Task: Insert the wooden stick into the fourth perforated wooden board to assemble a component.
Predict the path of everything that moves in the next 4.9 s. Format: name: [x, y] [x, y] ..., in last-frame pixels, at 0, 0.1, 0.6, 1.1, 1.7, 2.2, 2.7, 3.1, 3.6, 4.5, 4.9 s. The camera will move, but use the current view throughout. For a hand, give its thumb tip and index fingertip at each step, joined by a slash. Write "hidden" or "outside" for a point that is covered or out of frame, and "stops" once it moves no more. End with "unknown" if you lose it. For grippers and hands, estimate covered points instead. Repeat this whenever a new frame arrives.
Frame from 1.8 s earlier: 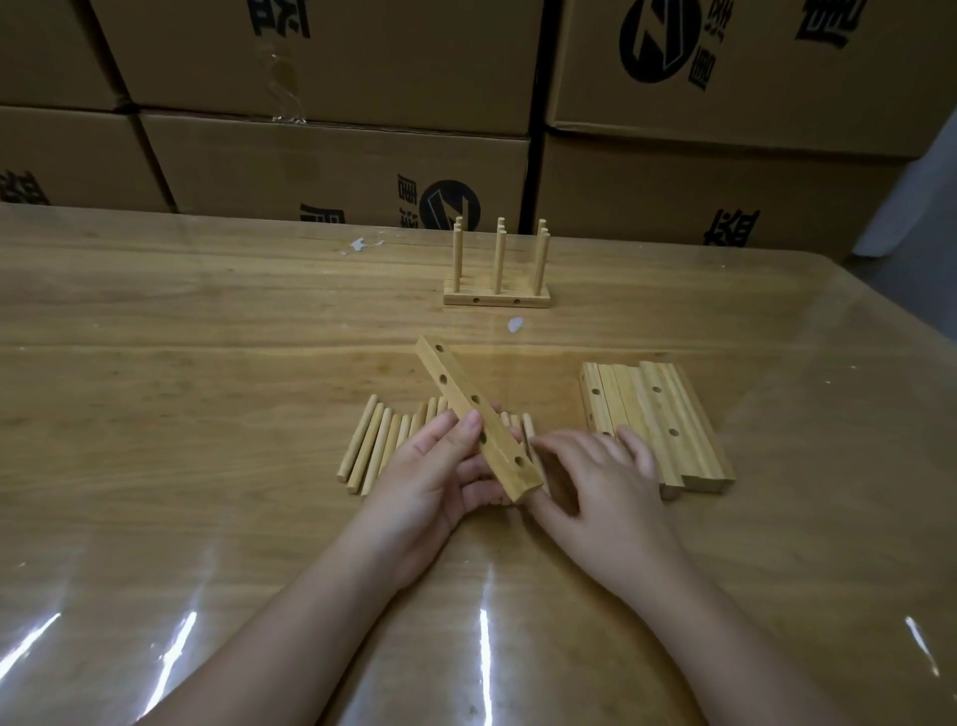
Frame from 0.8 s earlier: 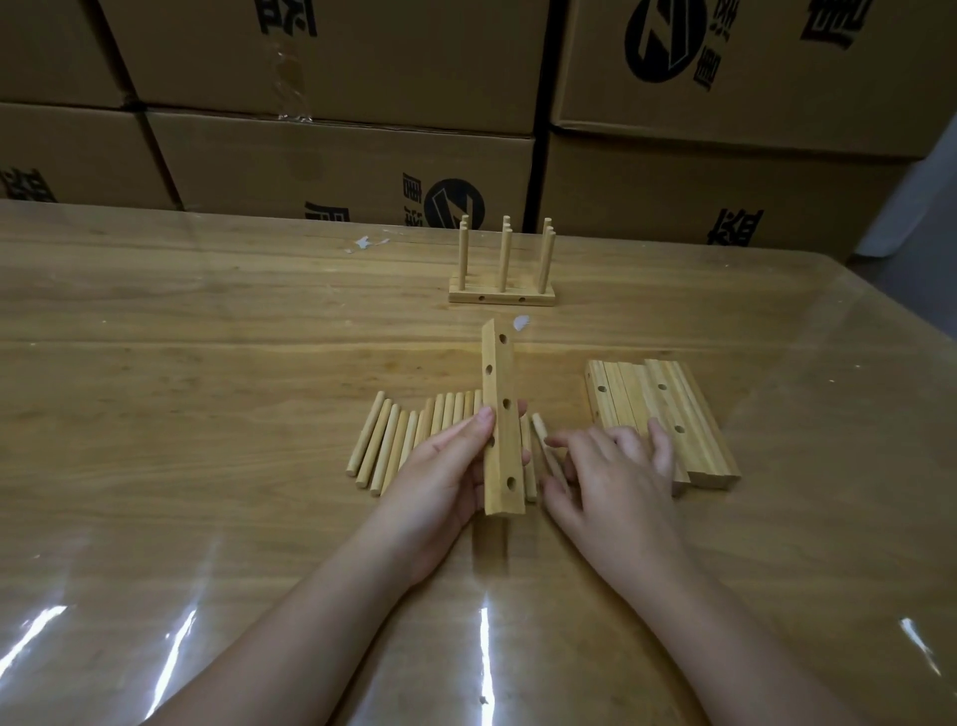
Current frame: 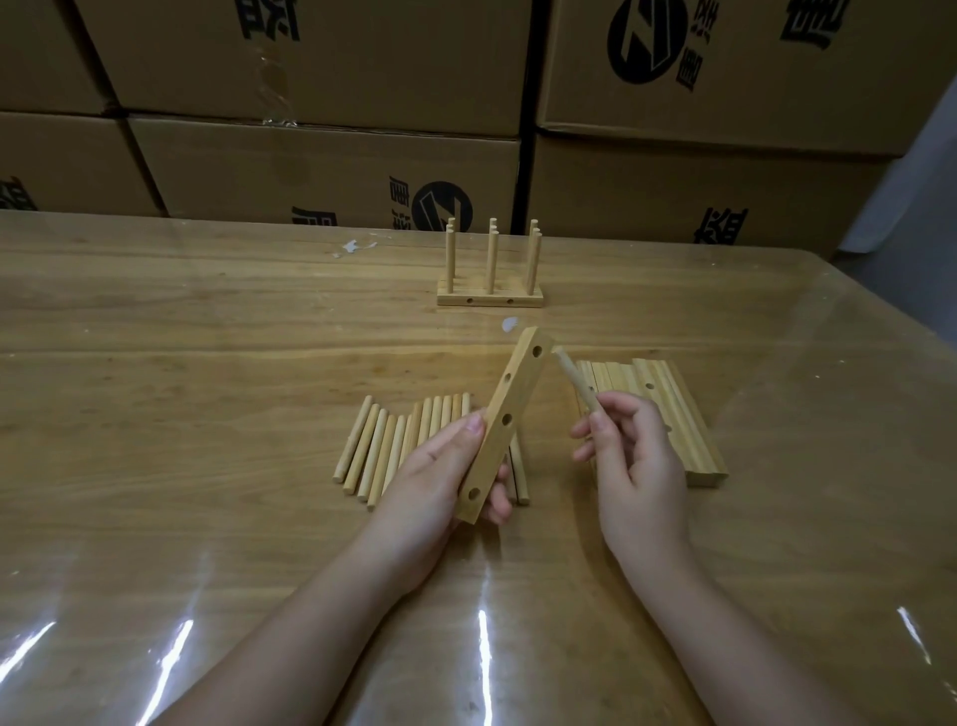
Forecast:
perforated wooden board: [504, 424] [504, 425] [510, 418] [509, 421] [511, 428] [510, 433] [511, 436] [512, 438] [515, 440] [490, 422] [492, 429]
round wooden stick: [585, 391] [581, 396] [594, 390] [598, 392] [605, 401] [610, 407] [610, 413] [612, 416] [613, 421] [590, 395] [592, 401]
left hand: [483, 420]/[524, 414] [482, 421]/[524, 415] [495, 426]/[526, 393] [505, 438]/[527, 389] [510, 443]/[528, 391] [505, 442]/[529, 396] [506, 444]/[532, 401] [507, 443]/[533, 403] [513, 447]/[535, 406] [477, 421]/[507, 396] [480, 428]/[507, 398]
right hand: [596, 414]/[589, 398] [589, 415]/[584, 402] [606, 410]/[597, 388] [614, 412]/[601, 389] [620, 415]/[605, 395] [614, 415]/[598, 400] [610, 415]/[595, 402] [614, 414]/[594, 405] [627, 407]/[591, 430] [623, 407]/[616, 402] [629, 409]/[617, 419]

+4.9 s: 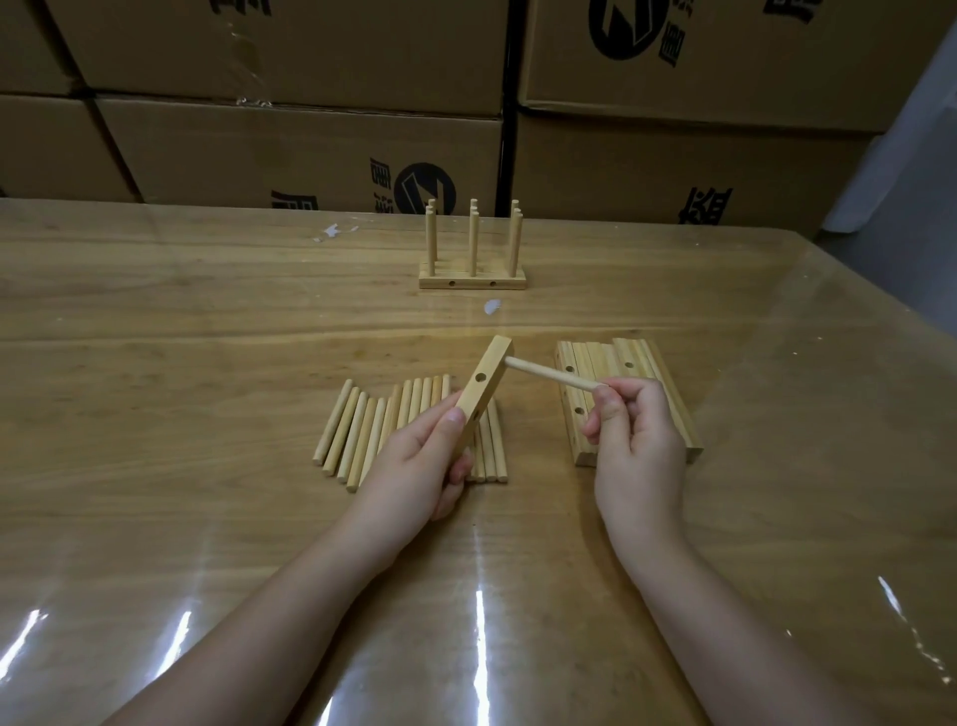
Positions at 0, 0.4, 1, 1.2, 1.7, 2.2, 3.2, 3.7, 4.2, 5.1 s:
perforated wooden board: [470, 409] [449, 398] [439, 391] [437, 390] [438, 390] [441, 391] [438, 390] [448, 394] [458, 409] [464, 415]
round wooden stick: [556, 374] [519, 319] [493, 295] [485, 288] [487, 289] [492, 294] [491, 290] [505, 300] [518, 323] [528, 336]
round wooden stick: [496, 439] [496, 439] [496, 439] [490, 431] [491, 427] [496, 396] [482, 408] [501, 401] [528, 405] [531, 410]
left hand: [457, 408]/[485, 377] [429, 387]/[461, 376] [418, 378]/[473, 426] [418, 380]/[470, 428] [419, 381]/[479, 403] [424, 382]/[475, 408] [418, 380]/[479, 383] [430, 388]/[462, 433] [457, 408]/[482, 428] [468, 411]/[487, 434]
right hand: [604, 386]/[592, 395] [571, 394]/[572, 366] [470, 473]/[466, 433] [471, 469]/[465, 430] [492, 464]/[473, 426] [496, 437]/[488, 433] [519, 423]/[494, 408] [529, 410]/[510, 381] [559, 417]/[530, 393] [579, 428]/[538, 393]

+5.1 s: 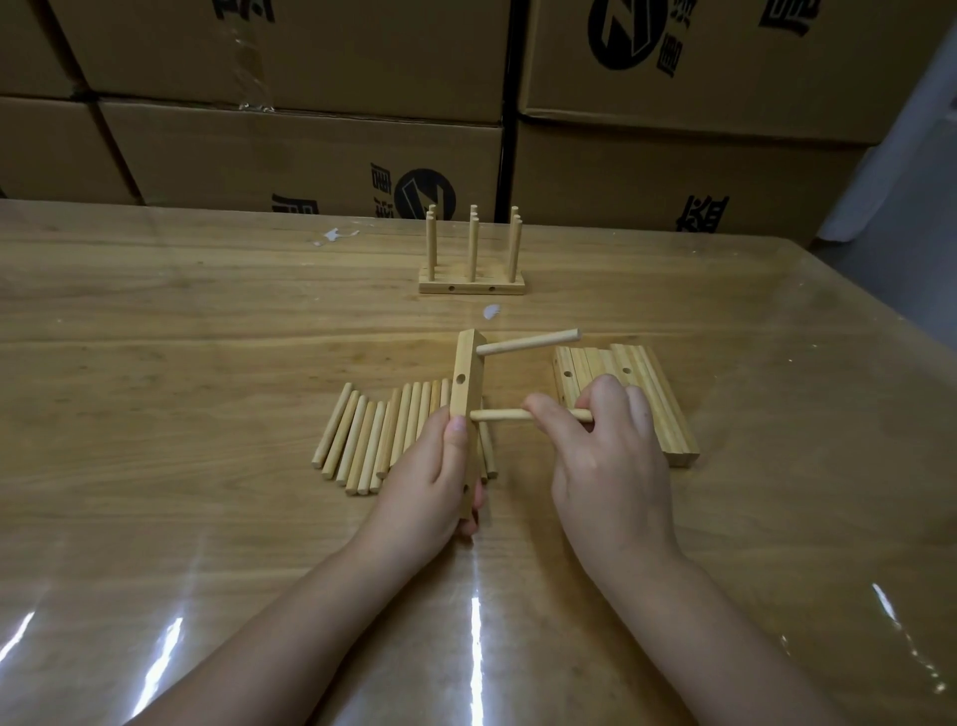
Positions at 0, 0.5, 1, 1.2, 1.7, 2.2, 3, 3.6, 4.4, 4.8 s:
perforated wooden board: [464, 419] [468, 421] [467, 419] [464, 413] [479, 413] [479, 420] [486, 426] [449, 393] [433, 394] [415, 394]
round wooden stick: [528, 341] [534, 348] [533, 349] [539, 352] [565, 377] [568, 389] [573, 402] [533, 335] [468, 286] [434, 287]
round wooden stick: [531, 415] [534, 419] [534, 417] [531, 417] [529, 437] [529, 445] [535, 455] [514, 405] [452, 349] [416, 323]
round wooden stick: [487, 442] [487, 442] [487, 442] [487, 442] [487, 442] [487, 442] [487, 442] [487, 442] [513, 422] [519, 433]
left hand: [468, 416]/[486, 439] [470, 417]/[486, 444] [474, 421]/[487, 445] [466, 413]/[485, 411] [478, 422]/[490, 373] [481, 427]/[496, 382] [490, 436]/[494, 388] [433, 396]/[468, 392] [424, 385]/[468, 408] [408, 381]/[452, 402]
right hand: [577, 433]/[537, 398] [571, 442]/[537, 404] [564, 419]/[537, 403] [541, 416]/[536, 406] [518, 428]/[522, 445] [513, 434]/[512, 465] [518, 433]/[514, 482] [580, 400]/[557, 373] [513, 453]/[502, 435] [515, 453]/[510, 445]

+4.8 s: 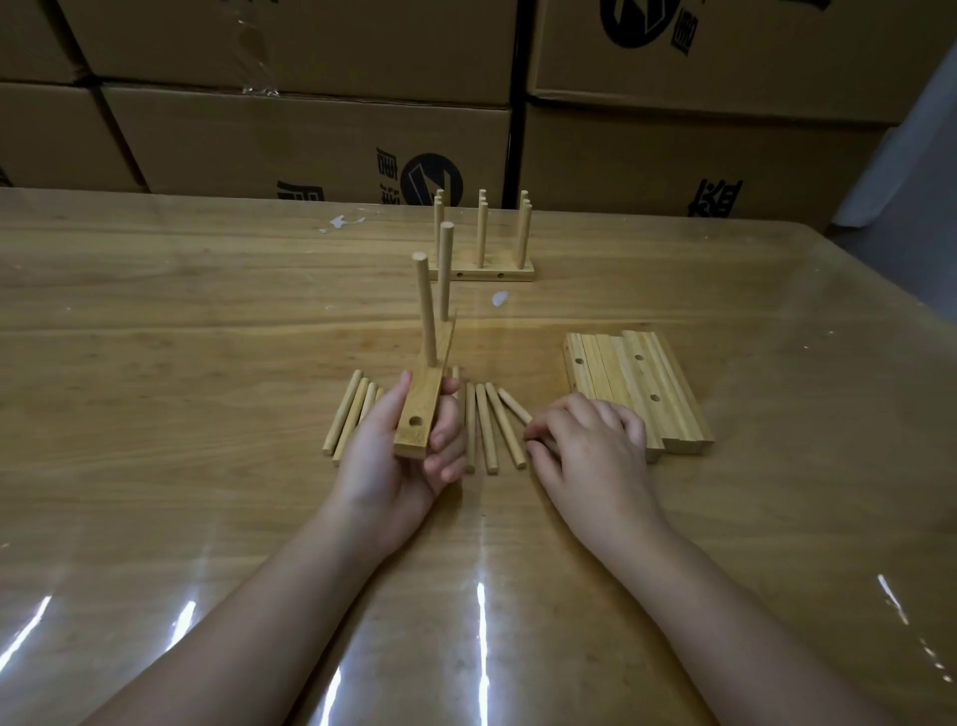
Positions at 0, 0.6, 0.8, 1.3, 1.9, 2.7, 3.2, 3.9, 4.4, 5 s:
round wooden stick: [444, 271] [435, 268] [425, 268] [454, 272] [477, 287] [497, 291] [495, 293] [484, 286] stops
round wooden stick: [426, 308] [440, 310] [450, 314] [482, 330] [502, 348] [517, 361] [514, 360] [507, 349] [499, 349] [500, 351]
round wooden stick: [531, 419] [553, 403] [543, 406] [503, 431] [518, 430] [523, 441] [523, 437] [517, 427] [511, 426] [511, 431]
left hand: [419, 367]/[463, 388] [408, 365]/[460, 387] [399, 359]/[445, 401] [421, 370]/[448, 397] [431, 384]/[448, 402] [446, 389]/[454, 406] [446, 384]/[457, 401] [429, 381]/[453, 402] stops
right hand: [526, 440]/[521, 432] [558, 414]/[544, 384] [537, 411]/[525, 390] [509, 428]/[481, 406] [521, 421]/[495, 420] [517, 435]/[492, 434] [506, 435]/[492, 412] [575, 393]/[555, 418] [565, 395]/[545, 425] [558, 398]/[555, 440]

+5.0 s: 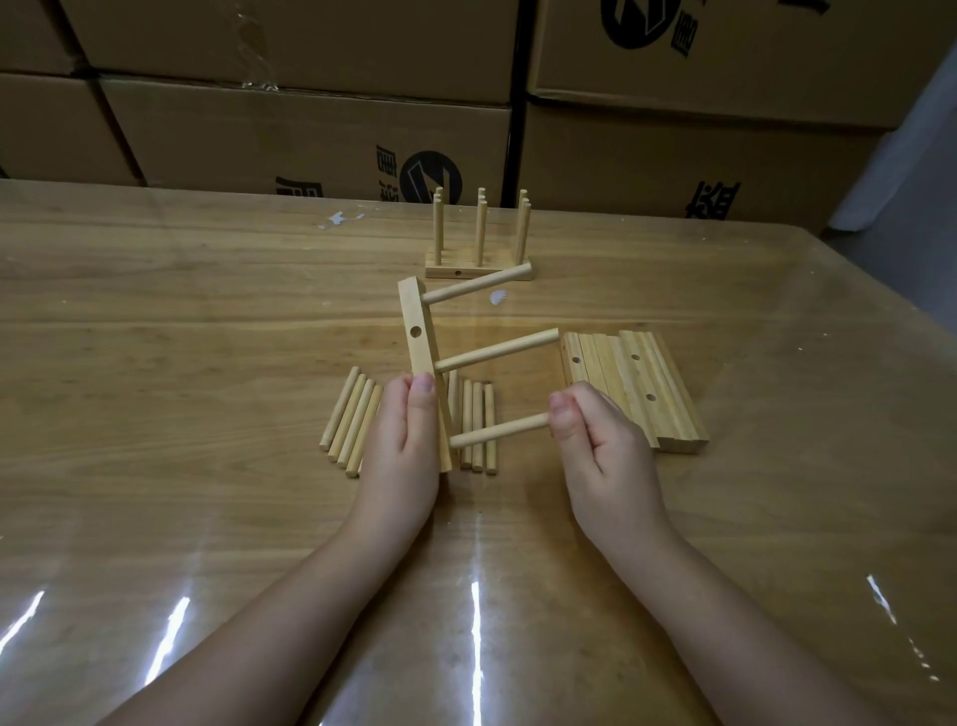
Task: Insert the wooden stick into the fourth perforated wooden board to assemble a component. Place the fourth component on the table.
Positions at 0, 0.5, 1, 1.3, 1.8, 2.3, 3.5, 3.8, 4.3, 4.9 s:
perforated wooden board: [425, 374] [425, 375] [434, 370] [441, 377] [482, 372] [483, 380] [477, 281] [476, 280] stops
round wooden stick: [477, 283] [479, 285] [458, 257] [405, 268] [419, 289] [431, 299] [438, 242] [437, 240] [436, 238] [431, 233]
round wooden stick: [498, 349] [499, 352] [504, 330] [482, 309] [500, 298] [508, 313] [484, 245] [483, 241] [481, 238] [477, 234]
round wooden stick: [508, 428] [510, 433] [541, 405] [551, 357] [573, 317] [574, 331] [529, 248] [526, 244] [522, 241] [520, 235]
left hand: [421, 381]/[448, 403] [423, 378]/[444, 409] [449, 382]/[457, 392] [468, 389]/[462, 388] [400, 353]/[397, 347] [403, 364]/[403, 348] [425, 380]/[430, 376] [429, 382]/[435, 379] stops
right hand: [555, 396]/[551, 438] [552, 399]/[556, 446] [593, 382]/[547, 383] [500, 420]/[504, 397] [561, 383]/[564, 362] [562, 399]/[560, 369] [530, 288]/[532, 273] [521, 280]/[534, 273] [517, 275]/[529, 271] [629, 369]/[620, 353]

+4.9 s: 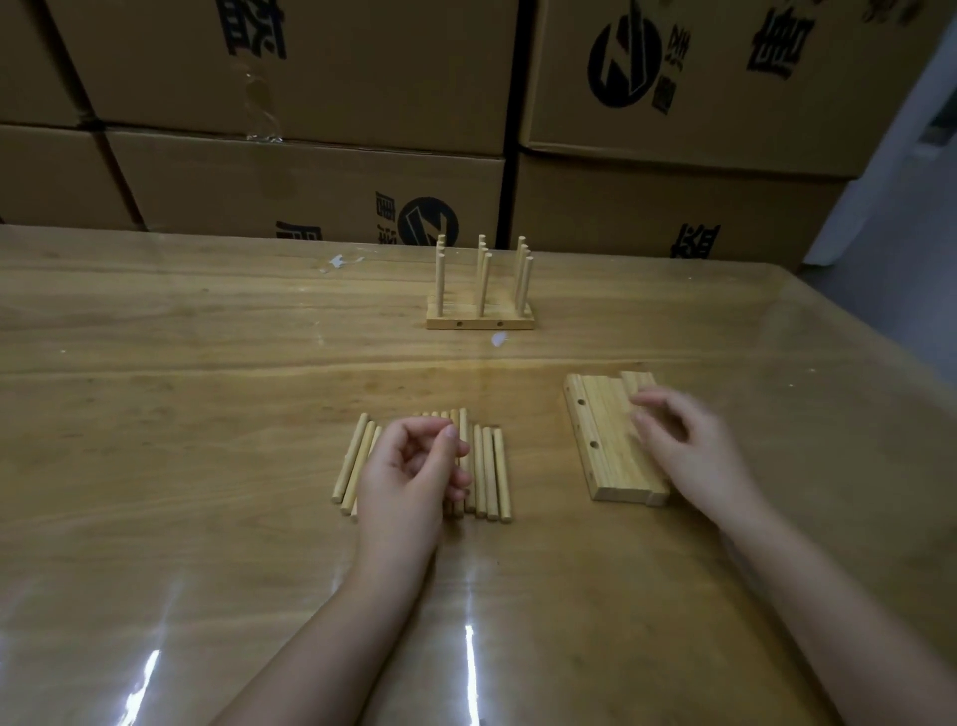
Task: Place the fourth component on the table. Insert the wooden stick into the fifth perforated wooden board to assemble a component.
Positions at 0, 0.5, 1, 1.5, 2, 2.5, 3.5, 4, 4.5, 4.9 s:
perforated wooden board: hidden [687, 418] [697, 429] [593, 432] [469, 446] [463, 454] [486, 466] [488, 468] [493, 474] [509, 488]
round wooden stick: [502, 473] [502, 473] [502, 473] [502, 473] [502, 473] [502, 473] [541, 479] [583, 428] [601, 431] [556, 432]
left hand: [447, 431]/[453, 429] [452, 435]/[455, 434] [462, 440]/[469, 439] [519, 468]/[519, 442] [454, 422]/[485, 441] [440, 419]/[488, 423] [472, 431]/[513, 442] [469, 435]/[512, 446] [479, 442]/[521, 455] [501, 451]/[534, 483]
right hand: [634, 412]/[624, 396] [692, 435]/[674, 419] [695, 428]/[717, 403] [597, 437]/[590, 406] [549, 473]/[530, 459] [505, 532]/[492, 461] [551, 488]/[536, 447] [562, 454]/[554, 440] [589, 445]/[571, 437] [569, 451]/[536, 432]

